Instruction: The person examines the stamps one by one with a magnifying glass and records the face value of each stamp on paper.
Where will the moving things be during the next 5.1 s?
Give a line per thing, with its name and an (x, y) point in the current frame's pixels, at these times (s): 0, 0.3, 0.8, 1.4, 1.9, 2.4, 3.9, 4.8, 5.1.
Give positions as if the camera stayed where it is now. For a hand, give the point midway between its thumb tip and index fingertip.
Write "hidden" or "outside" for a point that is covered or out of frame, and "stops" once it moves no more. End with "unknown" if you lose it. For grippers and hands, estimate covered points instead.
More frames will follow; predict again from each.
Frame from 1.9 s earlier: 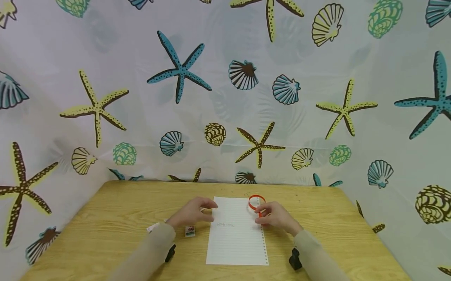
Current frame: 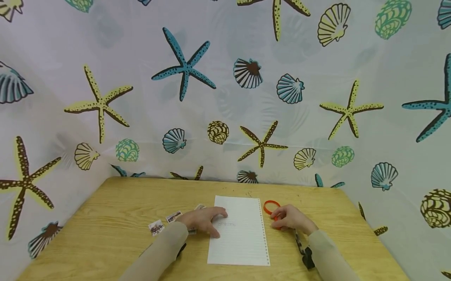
black pen: (297, 239) (297, 239) (297, 239) (297, 239) (297, 239) (296, 232) (290, 220) (269, 216) (270, 209)
right hand: (255, 213) (255, 213) (257, 209) (267, 209) (272, 214) (271, 215) (263, 204) (251, 206) (247, 204)

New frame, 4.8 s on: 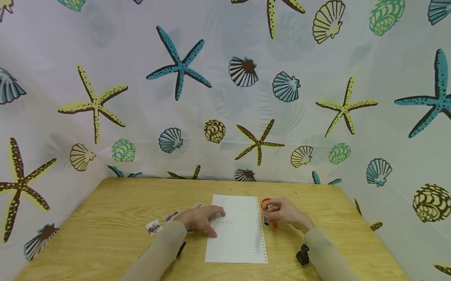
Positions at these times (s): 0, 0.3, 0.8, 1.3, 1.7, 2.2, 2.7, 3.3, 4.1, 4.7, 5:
black pen: (266, 215) (267, 208) (269, 207) (263, 207) (261, 208) (257, 208) stops
right hand: (249, 204) (244, 203) (240, 203) (234, 200) (230, 206) (230, 208) stops

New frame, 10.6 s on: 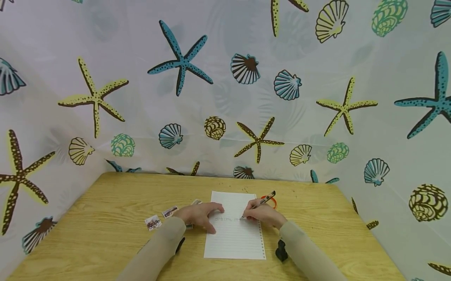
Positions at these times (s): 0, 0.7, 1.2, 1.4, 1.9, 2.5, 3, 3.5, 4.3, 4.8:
black pen: (258, 205) (258, 205) (258, 205) (258, 205) (260, 205) (266, 202) (267, 208) (267, 212) (273, 219) (282, 217)
right hand: (232, 207) (231, 207) (232, 207) (232, 207) (233, 205) (235, 199) (239, 198) (242, 194) (249, 198) (258, 197)

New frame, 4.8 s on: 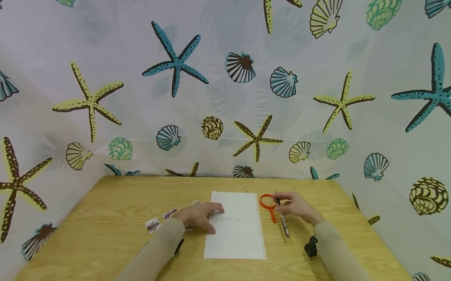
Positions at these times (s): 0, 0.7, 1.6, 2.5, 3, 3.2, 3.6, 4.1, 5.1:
black pen: (282, 215) (290, 221) (293, 221) stops
left hand: (211, 213) (210, 213) (210, 213) (210, 212) (207, 204) (205, 202) (196, 197) (189, 195) (172, 193)
right hand: (258, 196) (265, 200) (269, 205) (266, 200) (259, 201) (257, 201) (253, 208) stops

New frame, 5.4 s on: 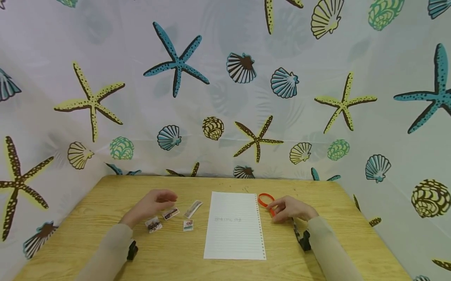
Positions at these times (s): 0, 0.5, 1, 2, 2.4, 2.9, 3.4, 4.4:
orange magnifying glass: (268, 205) (268, 204) (260, 203) (236, 212) (228, 214) (214, 218) (203, 219) (184, 224)
left hand: (170, 194) (162, 203) (151, 214) (150, 217) stops
right hand: (254, 207) (254, 207) (247, 207) (229, 214) (221, 216) (209, 219) (199, 219) (184, 223)

